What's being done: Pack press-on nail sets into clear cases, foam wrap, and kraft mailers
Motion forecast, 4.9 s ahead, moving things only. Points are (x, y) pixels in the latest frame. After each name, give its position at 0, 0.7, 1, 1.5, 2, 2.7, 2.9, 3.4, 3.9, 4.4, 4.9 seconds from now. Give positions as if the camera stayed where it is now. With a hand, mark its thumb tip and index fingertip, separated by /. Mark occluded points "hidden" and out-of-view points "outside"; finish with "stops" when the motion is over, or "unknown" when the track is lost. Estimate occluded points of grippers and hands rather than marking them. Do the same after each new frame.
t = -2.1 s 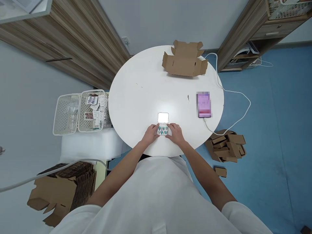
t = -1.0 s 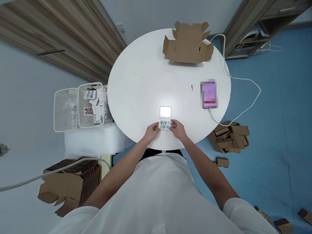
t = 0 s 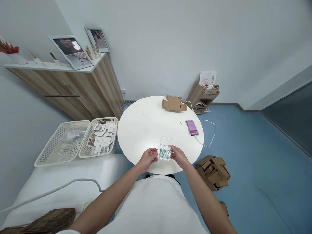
clear plastic case with teal press-on nails: (164, 153) (164, 154) (164, 154) (163, 153) (162, 151) (166, 150) (168, 148) (172, 145) (173, 146) (163, 151) (144, 150)
left hand: (158, 153)/(157, 151) (158, 156)/(159, 152) (158, 156)/(158, 152) (155, 151)/(158, 152) (158, 154)/(156, 151) (163, 155)/(163, 157) (165, 151)/(166, 152) (171, 149)/(170, 151) (171, 148)/(167, 145) (164, 157)/(159, 150) (142, 156)/(138, 151)
right hand: (172, 146)/(168, 147) (171, 147)/(169, 144) (171, 149)/(168, 146) (171, 150)/(168, 148) (168, 154)/(167, 151) (172, 153)/(171, 151) (175, 151)/(174, 149) (180, 148)/(178, 146) (180, 147)/(179, 145) (170, 154)/(169, 149) (147, 155)/(147, 148)

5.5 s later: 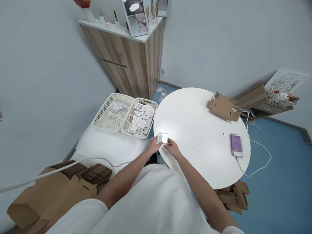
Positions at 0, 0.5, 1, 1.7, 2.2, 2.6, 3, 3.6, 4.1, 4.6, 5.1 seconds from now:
clear plastic case with teal press-on nails: (163, 138) (162, 134) (162, 126) stops
white foam wrap sheet: hidden hidden hidden hidden hidden hidden (104, 149) (97, 151) (101, 155) (176, 155) (198, 150)
left hand: (162, 143)/(160, 138) (160, 141)/(156, 134) (158, 141)/(156, 133) (166, 156)/(165, 152) (165, 171)/(161, 167) (148, 179)/(144, 176) (134, 167)/(130, 160) (132, 162)/(129, 156) (111, 167)/(122, 158) (166, 156)/(161, 148) (187, 153)/(184, 145)
right hand: (165, 146)/(165, 141) (165, 140)/(168, 134) (165, 140)/(169, 133) (173, 156)/(172, 153) (174, 164)/(172, 161) (155, 169)/(152, 164) (125, 158)/(126, 150) (116, 147)/(117, 141) (135, 145)/(136, 143) (200, 164)/(198, 161) (213, 184)/(210, 176)

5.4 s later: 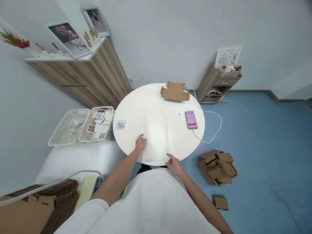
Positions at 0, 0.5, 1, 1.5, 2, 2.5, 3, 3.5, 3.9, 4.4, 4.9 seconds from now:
clear plastic case with teal press-on nails: (121, 125) (121, 125) (121, 125) (121, 125) (121, 125) (122, 127) (148, 137) (158, 142) stops
left hand: (145, 140)/(143, 135) (147, 149)/(147, 143) (151, 153)/(152, 146) (149, 151)/(149, 146) (118, 132)/(114, 127) (119, 133)/(119, 127) (141, 143)/(145, 137) (153, 148)/(156, 142) (153, 158)/(153, 152) (153, 159)/(153, 154) (148, 156)/(151, 156)
right hand: (167, 163)/(167, 154) (164, 154)/(162, 147) (165, 152)/(163, 145) (162, 148)/(160, 144) (130, 134)/(131, 129) (123, 131)/(126, 125) (151, 143)/(153, 137) (164, 148)/(163, 141) (161, 160)/(161, 155) (162, 155)/(162, 155) (163, 155)/(162, 156)

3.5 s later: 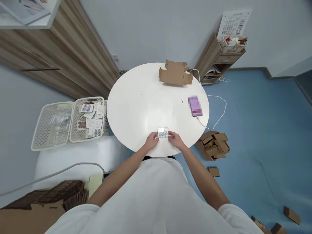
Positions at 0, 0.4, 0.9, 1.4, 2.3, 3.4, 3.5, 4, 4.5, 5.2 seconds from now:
clear plastic case with teal press-on nails: (163, 133) (163, 134) (163, 134) (163, 134) (163, 134) (160, 145) hidden hidden hidden hidden
white foam wrap sheet: (162, 124) (162, 124) (161, 125) (161, 124) (161, 127) (160, 130) (160, 130) (159, 127) (157, 130) (157, 131)
left hand: (157, 139)/(160, 132) (159, 149)/(158, 143) (160, 150)/(159, 145) (154, 148)/(157, 148) (151, 143)/(152, 142) (157, 152)/(158, 147) (157, 151)/(157, 148) (157, 140)/(157, 138) (153, 140)/(153, 137) (154, 149)/(157, 141)
right hand: (169, 139)/(168, 132) (168, 150)/(166, 145) (167, 145)/(167, 145) (169, 145)/(169, 146) (172, 142)/(171, 143) (164, 151)/(164, 148) (164, 151)/(164, 148) (165, 138)/(165, 138) (163, 135)/(164, 133) (162, 149)/(160, 142)

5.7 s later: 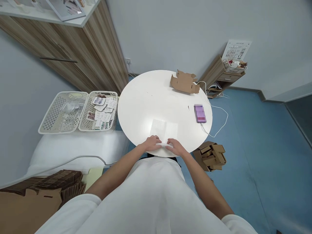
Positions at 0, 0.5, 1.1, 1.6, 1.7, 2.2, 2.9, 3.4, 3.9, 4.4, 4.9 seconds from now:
left hand: (161, 147)/(162, 144) (155, 134)/(153, 133) (159, 140)/(161, 136) (162, 150)/(167, 141) (163, 150)/(167, 141) (163, 151)/(166, 141) (152, 142)/(147, 137) (155, 141)/(151, 139) (165, 142)/(166, 142) (165, 146)/(167, 143) (165, 145)/(165, 139)
right hand: (167, 147)/(167, 146) (171, 136)/(170, 134) (181, 144)/(185, 140) (174, 140)/(183, 139) (174, 139)/(182, 139) (172, 140)/(173, 138) (167, 141)/(166, 136) (166, 143)/(165, 136) (166, 144)/(165, 136) (165, 138)/(166, 136) (167, 144)/(165, 137)

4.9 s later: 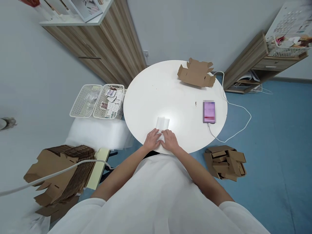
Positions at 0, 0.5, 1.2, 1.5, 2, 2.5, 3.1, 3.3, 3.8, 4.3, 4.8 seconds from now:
white foam wrap sheet: (162, 128) (163, 132) (163, 128) (163, 128) (164, 128) (165, 128) (146, 114) (134, 104) (130, 95) stops
left hand: (160, 141)/(162, 135) (163, 147)/(164, 136) (160, 134)/(161, 130) (160, 130)/(158, 127) (159, 132)/(156, 127) (159, 132)/(155, 127) (143, 120)/(142, 115) (132, 111)/(131, 106) (128, 103)/(127, 98) (127, 106)/(126, 100) (128, 129)/(130, 125)
right hand: (162, 140)/(161, 133) (163, 146)/(159, 136) (165, 131)/(166, 131) (167, 125)/(169, 121) (168, 138)/(171, 129) (166, 139)/(171, 130) (145, 122)/(152, 117) (133, 111)/(139, 106) (129, 104)/(135, 98) (131, 108)/(137, 102) (141, 129)/(143, 128)

